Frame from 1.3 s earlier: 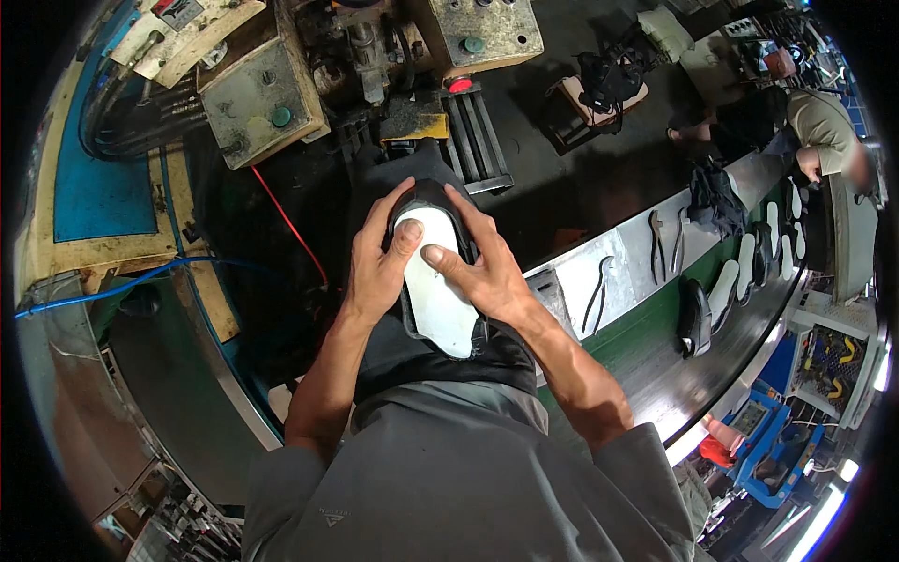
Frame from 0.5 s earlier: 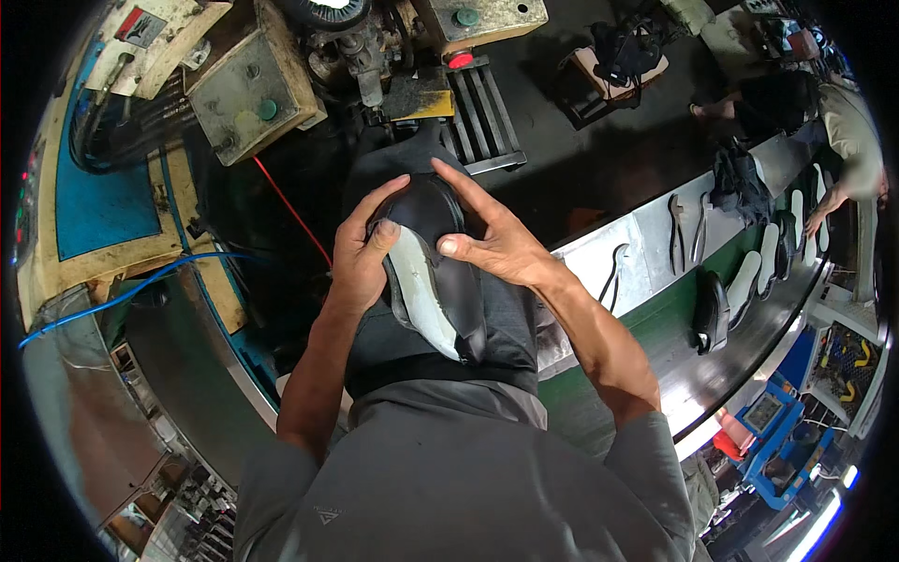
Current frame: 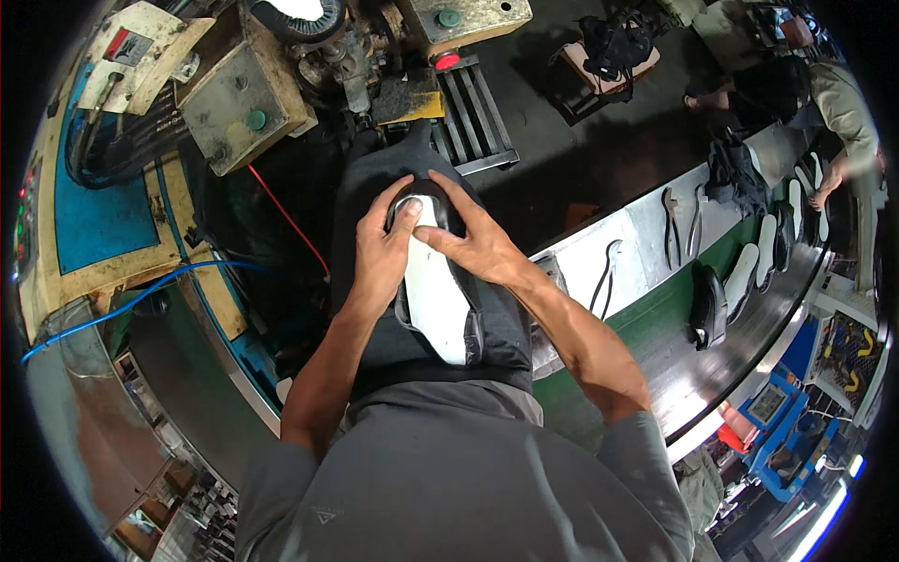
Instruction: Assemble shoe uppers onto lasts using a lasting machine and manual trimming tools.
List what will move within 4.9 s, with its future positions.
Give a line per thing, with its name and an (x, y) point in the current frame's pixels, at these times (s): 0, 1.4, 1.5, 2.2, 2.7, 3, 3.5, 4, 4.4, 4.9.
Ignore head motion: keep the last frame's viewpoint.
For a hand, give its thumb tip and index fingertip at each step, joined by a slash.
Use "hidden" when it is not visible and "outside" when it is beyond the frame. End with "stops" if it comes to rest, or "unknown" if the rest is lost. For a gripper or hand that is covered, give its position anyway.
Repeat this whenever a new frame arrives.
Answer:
black shoe on last with white insole: (435, 278) (452, 271) (447, 266) (462, 237) (456, 65) outside outside outside outside outside
black shoe on last with white insole: (298, 14) (298, 14) (298, 14) (298, 14) outside (113, 50) (204, 226) (262, 214) (322, 183) (306, 141)
left hand: (415, 204)/(414, 183) (432, 307)/(415, 248) (430, 308)/(418, 247) (415, 177)/(420, 164) outside (150, 122)/(225, 80) (211, 252)/(273, 218) (258, 232)/(323, 217) (309, 198)/(354, 191) (302, 164)/(346, 158)
right hand: (420, 235)/(432, 176) (479, 311)/(483, 260) (465, 330)/(467, 262) (478, 334)/(455, 291) (463, 211)/(436, 131) (314, 47)/outside (291, 41)/outside (279, 31)/outside outside outside

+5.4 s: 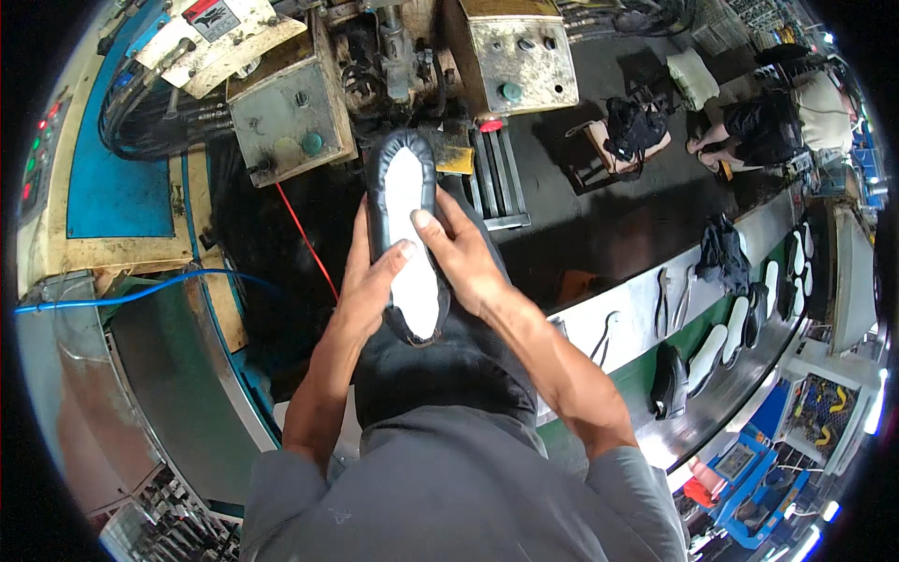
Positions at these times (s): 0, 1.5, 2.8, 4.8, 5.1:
black shoe on last with white insole: (410, 239) (177, 324) hidden hidden hidden
black shoe on last with white insole: (669, 379) (669, 379) (641, 401) (536, 354) (557, 347)
left hand: (403, 239)/(381, 195) (197, 314)/(188, 302) (469, 278)/(473, 251) (443, 286)/(449, 249) (461, 281)/(466, 246)
right hand: (418, 216)/(429, 191) (512, 313)/(502, 301) (627, 399)/(628, 404) (491, 320)/(492, 254) (468, 312)/(484, 237)

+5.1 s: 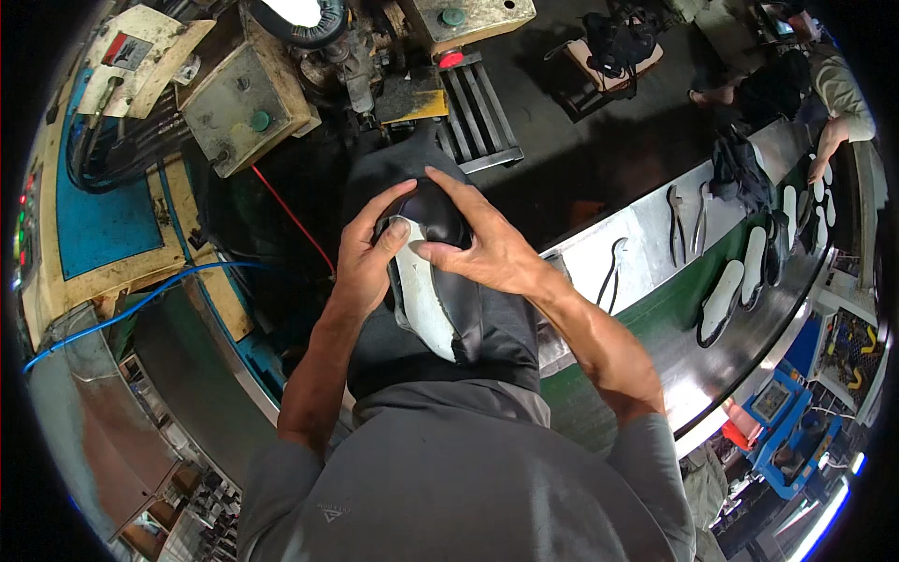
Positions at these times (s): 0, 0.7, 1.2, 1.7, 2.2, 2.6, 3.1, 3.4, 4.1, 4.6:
black shoe on last with white insole: (298, 17) (298, 17) (298, 17) (298, 17) (298, 17) outside (215, 236) (254, 257) (296, 243) (334, 212)
black shoe on last with white insole: (433, 278) (432, 277) (449, 262) (414, 268) (383, 226) hidden hidden hidden hidden hidden
left hand: (409, 223)/(413, 184) (434, 221)/(429, 186) (444, 292)/(428, 241) (434, 216)/(412, 178) (289, 80)/(297, 74) (242, 11)/(276, 6) (190, 254)/(259, 210) (224, 263)/(291, 230) (268, 239)/(322, 223) (304, 204)/(350, 200)
right hand: (422, 256)/(432, 171) (453, 225)/(450, 178) (472, 296)/(497, 246) (470, 340)/(450, 290) (485, 324)/(475, 276) (393, 107)/(349, 30) (303, 50)/(283, 2) (298, 55)/(274, 8) (282, 19)/outside outside

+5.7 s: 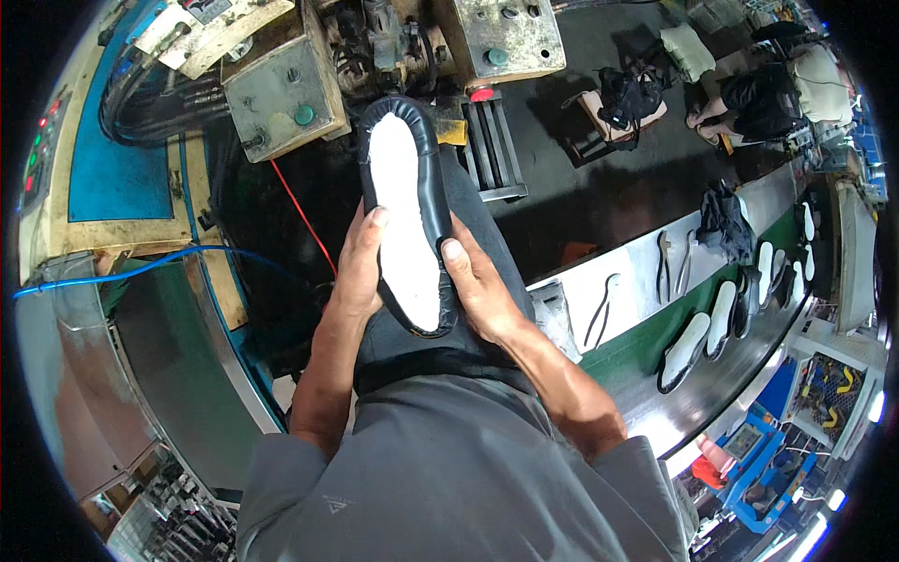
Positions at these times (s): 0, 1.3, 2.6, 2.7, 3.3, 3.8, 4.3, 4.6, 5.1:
black shoe on last with white insole: (684, 351) (684, 351) (565, 255) (526, 251) (454, 286) (461, 295) (466, 283) (476, 281) (478, 286)
left hand: (383, 211)/(395, 187) (232, 282)/(230, 269) (551, 257)/(543, 233) (492, 245)/(497, 236) (441, 223)/(442, 189) (445, 235)/(435, 203) (431, 229)/(440, 201) (452, 227)/(454, 200) (462, 235)/(459, 210)
right hand: (444, 239)/(436, 214) (603, 326)/(603, 318) (573, 270)/(563, 254) (552, 262)/(534, 251) (484, 295)/(491, 259) (443, 263)/(469, 206) (477, 264)/(474, 199) (456, 259)/(469, 197) (474, 241)/(478, 202)

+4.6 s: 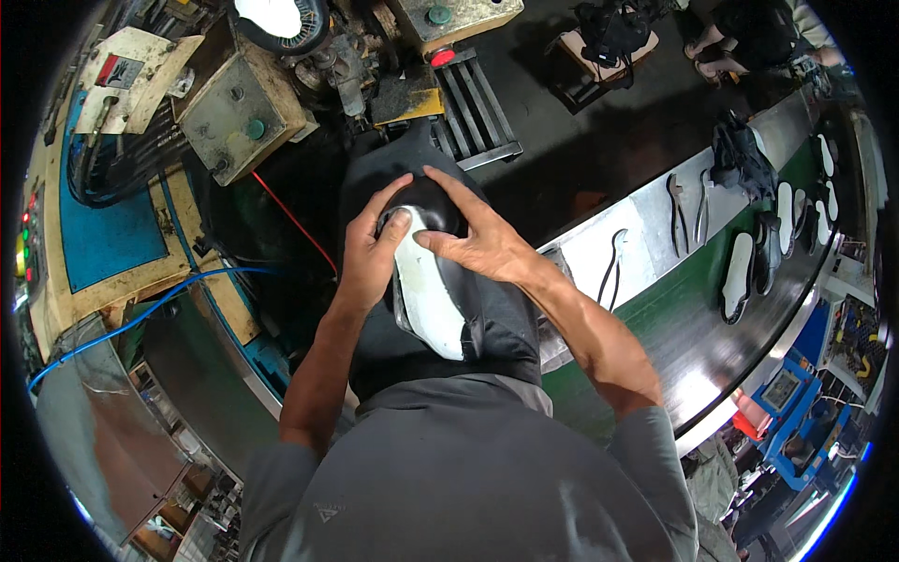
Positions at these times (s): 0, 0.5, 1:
black shoe on last with white insole: (431, 274) (451, 274) (456, 261)
left hand: (411, 212)/(413, 179) (430, 215)/(427, 187) (440, 296)/(419, 240)
right hand: (419, 246)/(429, 172) (441, 221)/(448, 174) (478, 295)/(492, 251)

